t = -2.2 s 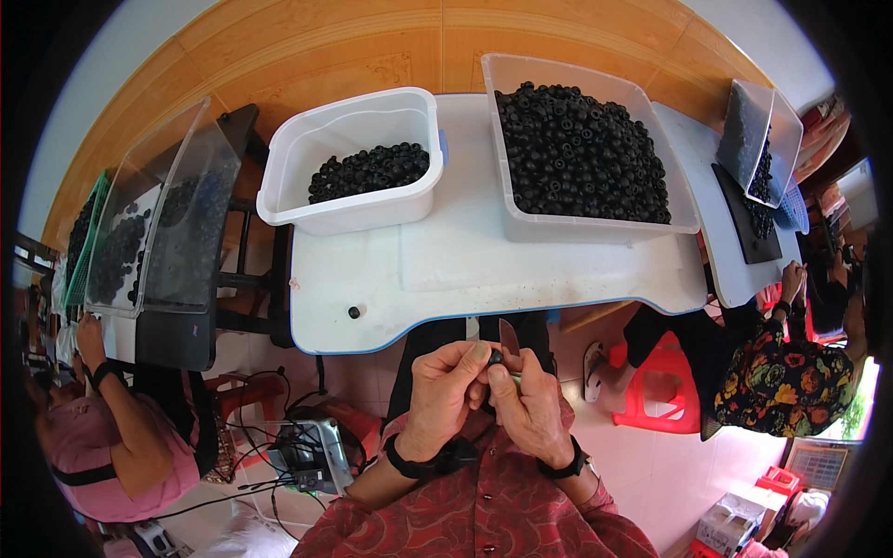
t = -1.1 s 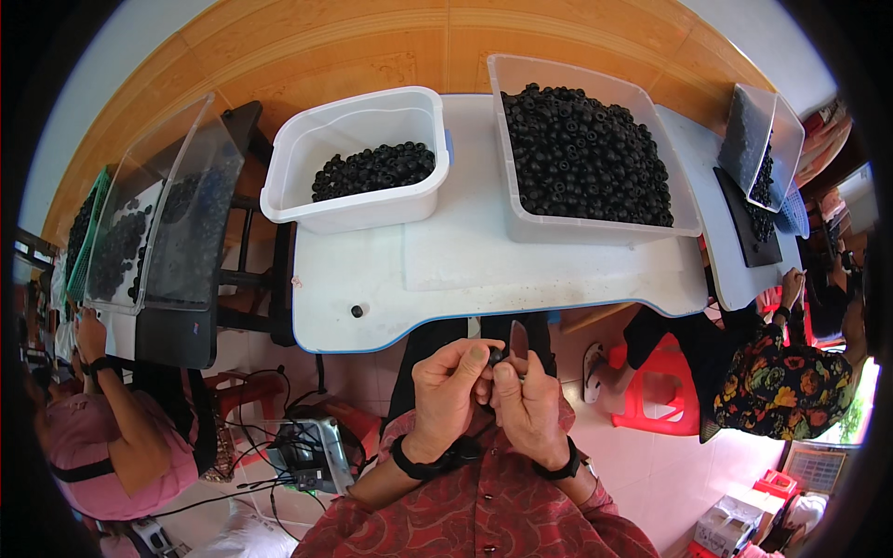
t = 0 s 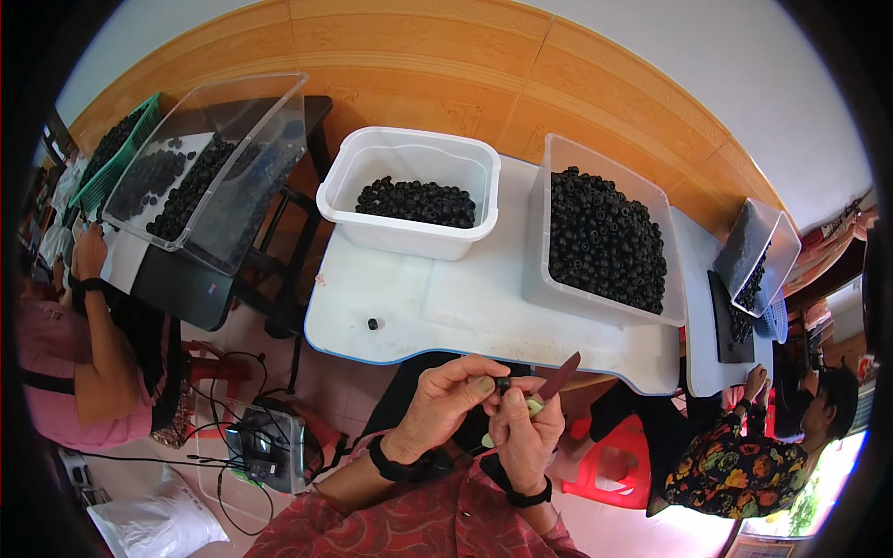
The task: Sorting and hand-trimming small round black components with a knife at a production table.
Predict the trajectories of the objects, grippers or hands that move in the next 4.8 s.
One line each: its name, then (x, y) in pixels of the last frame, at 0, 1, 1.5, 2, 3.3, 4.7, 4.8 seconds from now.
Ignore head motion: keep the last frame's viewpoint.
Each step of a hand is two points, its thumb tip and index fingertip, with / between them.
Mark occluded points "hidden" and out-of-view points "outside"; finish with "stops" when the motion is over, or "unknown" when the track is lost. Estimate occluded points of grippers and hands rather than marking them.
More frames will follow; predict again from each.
small knife with pale green handle: (537, 399) (532, 405) (535, 410) (540, 412) (540, 422) (528, 421) (527, 421)
small round black component: (502, 384) (507, 390) (504, 392) (513, 400) (531, 408) stops
left hand: (486, 382)/(501, 367) (491, 391)/(504, 377) (493, 389)/(507, 374) (505, 402)/(520, 390) (522, 403)/(535, 395) (519, 398)/(528, 392) (518, 397)/(528, 392)
right hand: (515, 393)/(514, 389) (513, 401)/(514, 400) (507, 406)/(514, 397) (522, 409)/(519, 405) (523, 420)/(526, 416) (510, 413)/(517, 417) (510, 413)/(517, 417)

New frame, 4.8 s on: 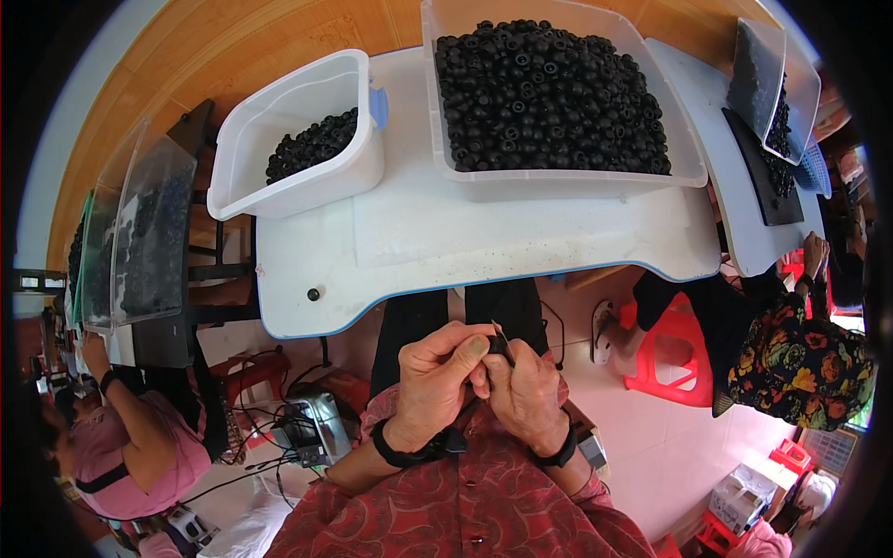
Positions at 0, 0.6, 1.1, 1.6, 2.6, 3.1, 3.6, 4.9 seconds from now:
small knife with pale green handle: (511, 361) (516, 363) (506, 366) (542, 364) (534, 341) stops
small round black component: (495, 345) (492, 345) (488, 345) (493, 355) (488, 344) (349, 209) hidden hidden
left hand: (480, 340)/(496, 327) (470, 337)/(495, 325) (470, 338)/(493, 328) (473, 341)/(498, 336) (471, 330)/(497, 327) (339, 213)/(341, 196) (480, 146)/(474, 135) (470, 184)/(496, 176)
right hand: (484, 357)/(497, 359) (483, 356)/(497, 351) (481, 358)/(493, 361) (509, 363)/(511, 354) (509, 344)/(506, 344) (507, 337)/(507, 338) stops

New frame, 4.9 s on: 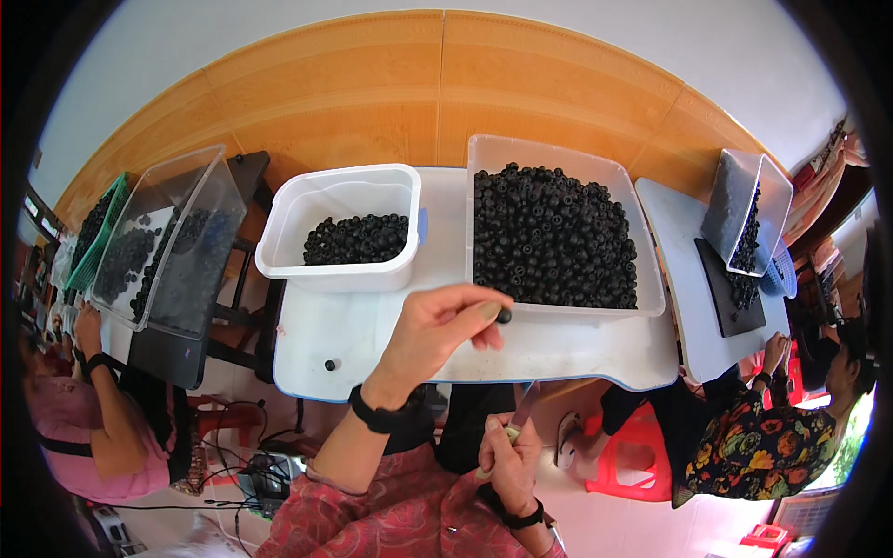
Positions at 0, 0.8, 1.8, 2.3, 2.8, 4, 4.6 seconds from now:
small knife with pale green handle: (512, 428) (533, 428) (515, 434) (508, 433) (506, 433) (499, 430) (518, 431)
small round black component: (504, 315) (501, 418) (498, 419) stops
left hand: (489, 307)/(507, 304) (494, 412)/(508, 407) (485, 412)/(502, 407) stops
right hand: (494, 423)/(495, 423) (517, 422)/(512, 420) (492, 434)/(505, 428) (488, 432)/(495, 428) (487, 429)/(491, 430) (483, 425)/(482, 426) (496, 427)/(499, 427)

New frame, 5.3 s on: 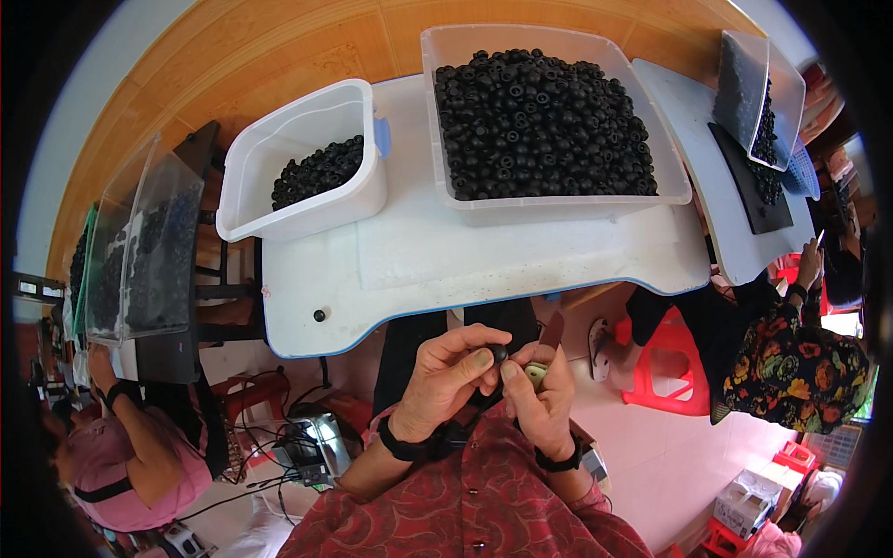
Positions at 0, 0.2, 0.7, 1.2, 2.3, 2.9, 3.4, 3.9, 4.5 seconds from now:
small knife with pale green handle: (539, 364) (524, 364) (514, 366) (510, 367) (512, 370) (498, 366) (534, 368) (531, 361) (515, 356)
small round black component: (498, 353) (496, 352) (496, 354) (496, 355) (494, 355) (486, 345) (493, 357) (488, 357) (480, 346)
left hand: (486, 354)/(503, 334) (486, 353)/(501, 335) (484, 356)/(497, 339) (486, 356)/(497, 340) (485, 355)/(497, 340) (477, 346)/(487, 331) (482, 357)/(498, 340) (469, 344)/(499, 346) (468, 342)/(486, 331)
right hand: (510, 366)/(517, 359) (496, 368)/(508, 360) (491, 366)/(504, 360) (490, 363)/(501, 369) (486, 365)/(491, 364) (480, 362)/(490, 368) (503, 365)/(507, 359) (510, 360)/(503, 362) (492, 354)/(494, 351)

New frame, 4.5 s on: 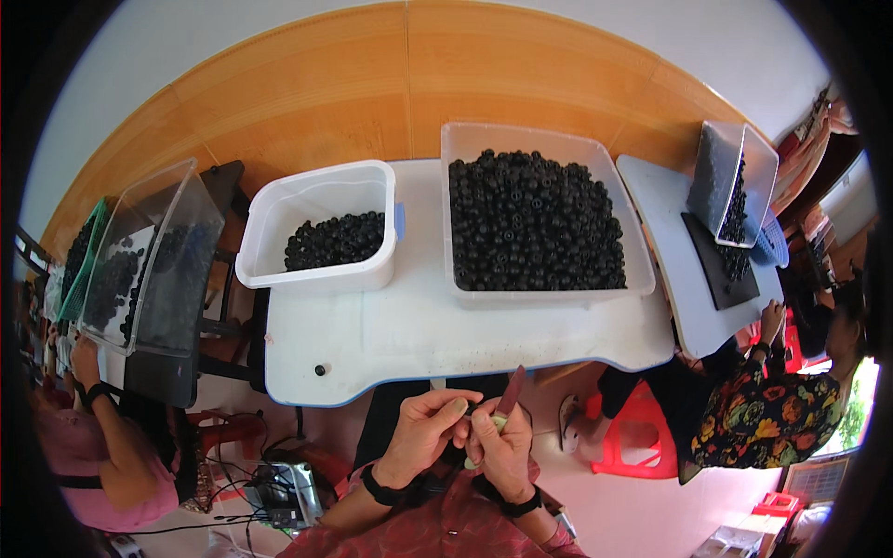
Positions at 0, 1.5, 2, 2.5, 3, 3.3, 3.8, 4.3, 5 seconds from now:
small knife with pale green handle: (500, 417) (508, 408) (508, 411) (532, 412) (533, 426) (537, 433) (506, 441) (493, 444) (493, 446)
small round black component: hidden hidden (508, 300) (495, 395) (503, 417) (504, 423) (497, 416) (487, 416) (489, 423)
left hand: (460, 403)/(476, 395) (494, 238)/(496, 234) (500, 299)/(513, 290) (486, 392)/(500, 381) (497, 417)/(509, 408) (497, 419)/(509, 413) (486, 412)/(499, 404) (475, 413)/(489, 406) (477, 420)/(488, 414)
right hand: (480, 415)/(482, 412) (491, 401)/(493, 406) (491, 403)/(493, 405) (515, 406)/(511, 404) (517, 423)/(510, 422) (518, 431)/(515, 428) (500, 431)/(512, 410) (492, 435)/(503, 409) (492, 439)/(502, 410)

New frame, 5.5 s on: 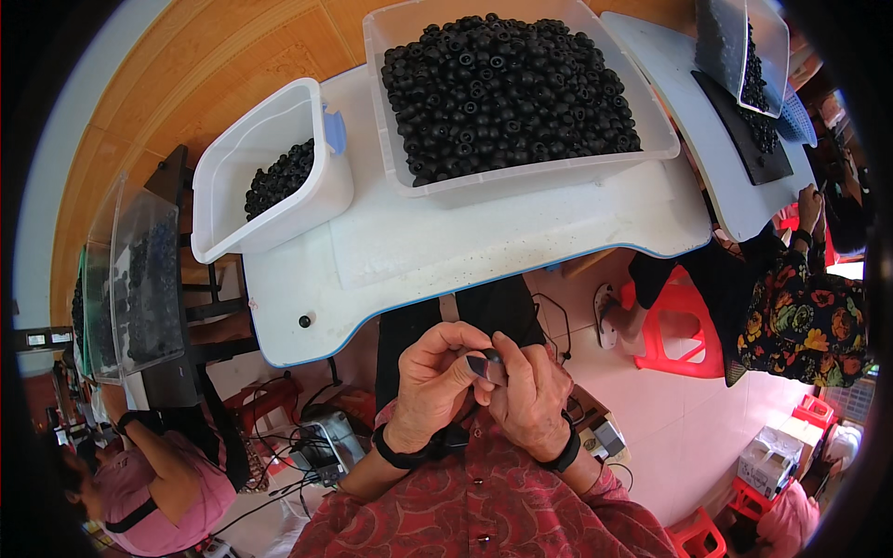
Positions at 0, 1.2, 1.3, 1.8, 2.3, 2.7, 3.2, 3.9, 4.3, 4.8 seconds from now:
small knife with pale green handle: (504, 377) (535, 352) (534, 352) (511, 362) (498, 365) (496, 370) (532, 348) (519, 353) (510, 347) (514, 330)
small round black component: (491, 356) (488, 354) (488, 354) (483, 351) (484, 348) (483, 351) (481, 351) (469, 356) (466, 352) (348, 242)
left hand: (471, 358)/(482, 342) (474, 353)/(478, 345) (474, 353)/(478, 346) (465, 346)/(476, 341) (465, 352)/(475, 340) (464, 353)/(470, 347) (462, 347)/(470, 344) (447, 347)/(465, 347) (451, 347)/(461, 342) (335, 245)/(338, 240)
right hand: (492, 364)/(505, 332) (504, 353)/(501, 358) (504, 354)/(500, 358) (495, 354)/(498, 338) (493, 360)/(496, 333) (490, 361)/(493, 334) (504, 347)/(500, 340) (489, 356)/(487, 356) (482, 348)/(482, 351) (492, 325)/(491, 333)

